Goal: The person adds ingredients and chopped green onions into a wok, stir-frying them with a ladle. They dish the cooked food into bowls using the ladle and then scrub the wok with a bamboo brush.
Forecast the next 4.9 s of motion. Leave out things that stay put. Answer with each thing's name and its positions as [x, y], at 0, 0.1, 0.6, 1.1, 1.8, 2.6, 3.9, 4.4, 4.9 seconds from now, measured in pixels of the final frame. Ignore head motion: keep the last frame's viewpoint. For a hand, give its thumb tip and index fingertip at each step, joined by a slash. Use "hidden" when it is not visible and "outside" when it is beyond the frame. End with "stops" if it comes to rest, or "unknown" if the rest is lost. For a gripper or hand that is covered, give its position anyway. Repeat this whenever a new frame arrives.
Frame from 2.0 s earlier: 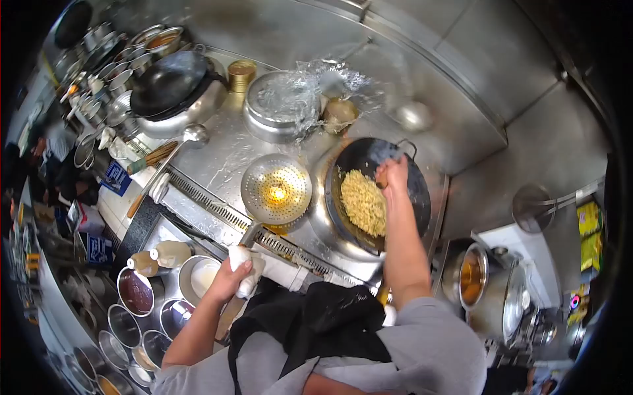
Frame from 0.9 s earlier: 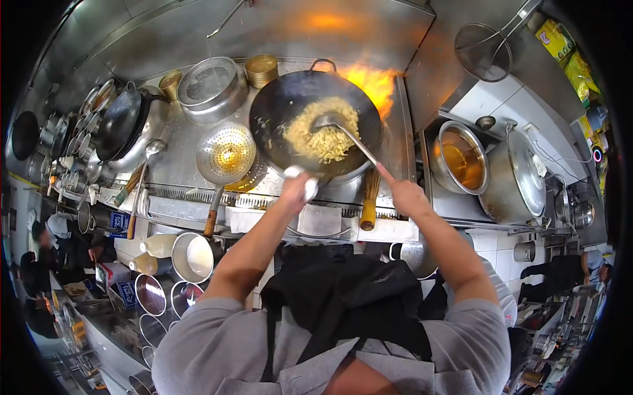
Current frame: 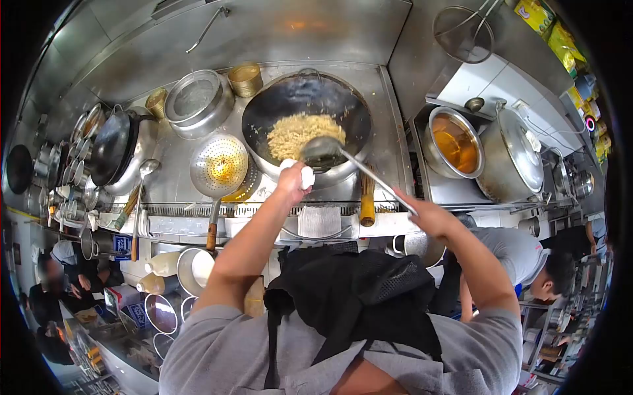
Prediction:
black wok with loop handles: [307, 123] [307, 129] [305, 126] [299, 114] [303, 108] [307, 111] [284, 128] [300, 82] [317, 128]
long steel ladle with wooden grip: [364, 171] [363, 146] [336, 147] [364, 91] [323, 103] [354, 96] [331, 145] [399, 75] [367, 162]
small white cloth: [300, 173] [299, 190] [297, 191] [294, 165] [293, 163] [296, 165] [274, 182] [300, 175] [307, 196]
left hand: [303, 161]/[305, 163] [302, 185]/[303, 183] [304, 185]/[304, 181] [298, 157]/[300, 158] [298, 156]/[294, 153] [300, 151]/[301, 156] [280, 175]/[281, 174] [308, 166]/[299, 156] [312, 184]/[311, 186]
right hand: [412, 215]/[396, 185] [406, 193]/[390, 165] [381, 189]/[357, 161] [385, 168]/[381, 136] [345, 144]/[336, 127] [373, 125]/[366, 101] [371, 212]/[362, 174] [416, 146]/[416, 103] [383, 163]/[372, 154]

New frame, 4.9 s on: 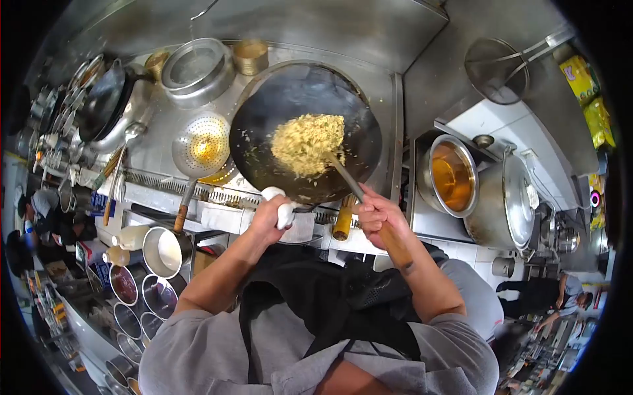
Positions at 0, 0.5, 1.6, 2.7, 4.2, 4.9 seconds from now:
black wok with loop handles: [306, 134] [310, 136] [432, 241] [415, 262] [426, 203] [409, 195]
long steel ladle with wooden grip: [351, 186] [340, 207] [395, 230] [316, 376] [354, 171] [347, 170]
small white cloth: [279, 205] [254, 200] [404, 166] [393, 197] [411, 174] [395, 163]
left hand: [287, 194]/[286, 196] [262, 197]/[269, 193] [405, 175]/[404, 178] [395, 205]/[396, 208] [414, 182]/[415, 182] [397, 171]/[395, 170]
right hand: [367, 192]/[359, 179] [341, 228]/[340, 212] [373, 216]/[377, 222] [286, 345]/[299, 373] [317, 126]/[322, 150] [318, 127]/[321, 161]

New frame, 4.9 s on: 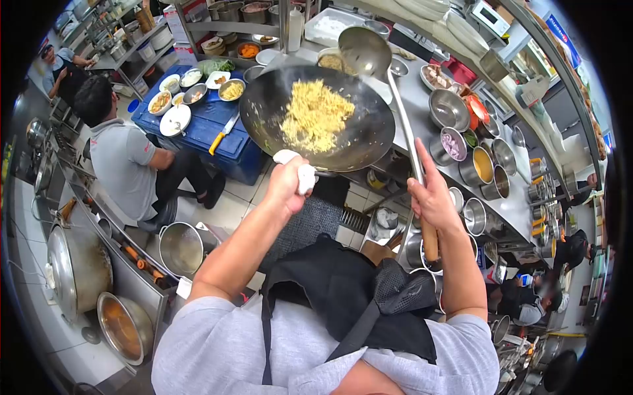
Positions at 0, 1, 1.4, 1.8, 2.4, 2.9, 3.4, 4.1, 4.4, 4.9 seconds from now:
black wok with loop handles: [318, 118] [325, 125] [330, 119] [337, 118] [329, 124] [316, 118] [307, 97] [315, 86] [301, 66] [298, 50]
long steel ladle with wooden grip: [405, 126] [397, 159] [398, 148] [402, 147] [415, 115] [407, 111] [401, 119] [375, 123] [340, 83] [324, 60]
small white cloth: [298, 170] [310, 182] [313, 175] [323, 173] [315, 180] [305, 178] [296, 151] [303, 137] [292, 113] [294, 90]
left hand: [304, 156]/[305, 159] [320, 170]/[317, 171] [320, 164]/[317, 166] [329, 162]/[327, 163] [320, 171]/[319, 173] [309, 168]/[307, 170] [299, 138]/[299, 141] [311, 130]/[307, 128] [298, 104]/[295, 105] [298, 81]/[296, 83]
right hand: [412, 183]/[418, 142] [415, 175]/[402, 161] [411, 169]/[402, 153] [420, 166]/[408, 151] [424, 133]/[418, 120] [413, 139]/[413, 117] [419, 175]/[420, 146] [428, 144]/[405, 129] [381, 117]/[366, 94] [368, 83]/[348, 67]

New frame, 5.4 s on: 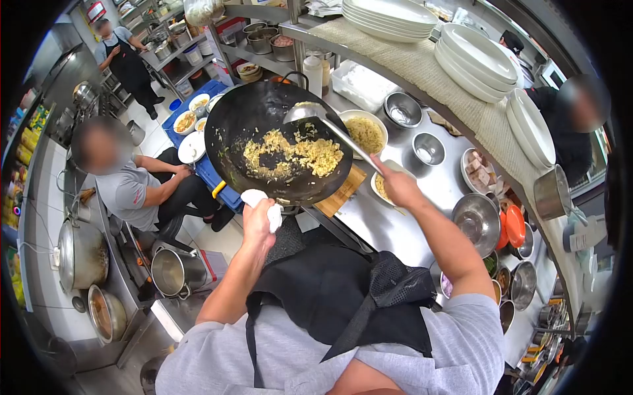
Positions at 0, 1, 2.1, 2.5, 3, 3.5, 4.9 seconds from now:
black wok with loop handles: [279, 143] [277, 131] [287, 134] [285, 133] [278, 148] [247, 210] [164, 384]
long steel ladle with wooden grip: [346, 140] [355, 133] [392, 128] [379, 141] [387, 141] [310, 185] [149, 389]
small white cloth: [264, 207] [281, 192] [290, 184] [280, 188] [260, 209] [236, 295] outside
left hand: [272, 199]/[268, 195] [285, 177]/[281, 177] [293, 170]/[293, 171] [285, 174]/[284, 175] [263, 196]/[263, 197] [236, 283]/[239, 284] outside
right hand: [399, 178]/[376, 156] [403, 161]/[379, 140] [442, 159]/[416, 138] [425, 161]/[403, 148] [427, 189]/[422, 167] [366, 206]/[358, 195] [366, 130]/[370, 129]

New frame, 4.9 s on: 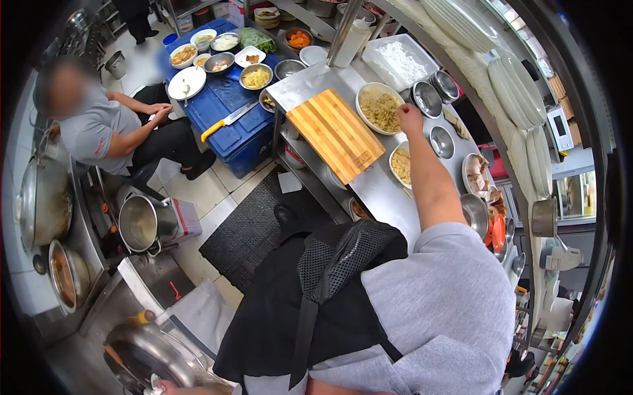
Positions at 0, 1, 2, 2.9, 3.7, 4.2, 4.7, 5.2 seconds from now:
small white cloth: [158, 385] [164, 293] hidden [167, 248] [188, 250] [221, 300] [242, 337] outside
left hand: [149, 387]/[149, 379] [149, 284]/[162, 286] [207, 321]/[209, 326] [173, 237]/[174, 242] [190, 236]/[188, 241] [220, 287]/[215, 292] [231, 329]/[227, 335] outside
right hand: [398, 106]/[400, 106] [384, 92]/[384, 91] [256, 155]/[258, 153] [327, 173]/[332, 182] [381, 146]/[393, 142] [252, 86]/[239, 84] unknown

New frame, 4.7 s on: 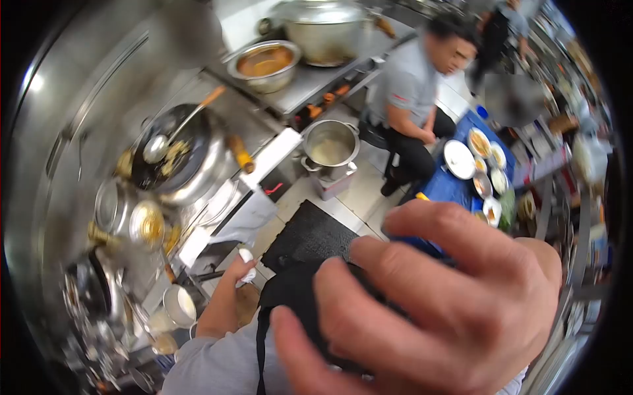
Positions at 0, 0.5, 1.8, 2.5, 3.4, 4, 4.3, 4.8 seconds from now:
long steel ladle with wooden grip: [182, 125] [182, 125] [117, 160] [98, 203] [158, 123] [157, 107] [125, 156] [97, 211]
small white cloth: [246, 266] [177, 249] [187, 242] stops
perforated steel skimmer with wooden handle: [147, 224] [147, 224] [147, 224] [142, 232] [135, 152] [143, 158] [151, 148] [151, 148]
left hand: [253, 255]/[244, 248] [178, 239]/[176, 236] [157, 265]/[144, 270] [158, 258]/[158, 261] [150, 168]/[147, 169] [145, 184]/[144, 186] [139, 222]/[138, 221] [152, 291]/[147, 286]
right hand: [350, 334]/[332, 325] [182, 161]/[168, 157] [126, 161]/[117, 158] [87, 209]/[89, 206] [155, 123]/[155, 119] [166, 125]/[160, 107] [132, 171]/[131, 156] [91, 220]/[91, 219]

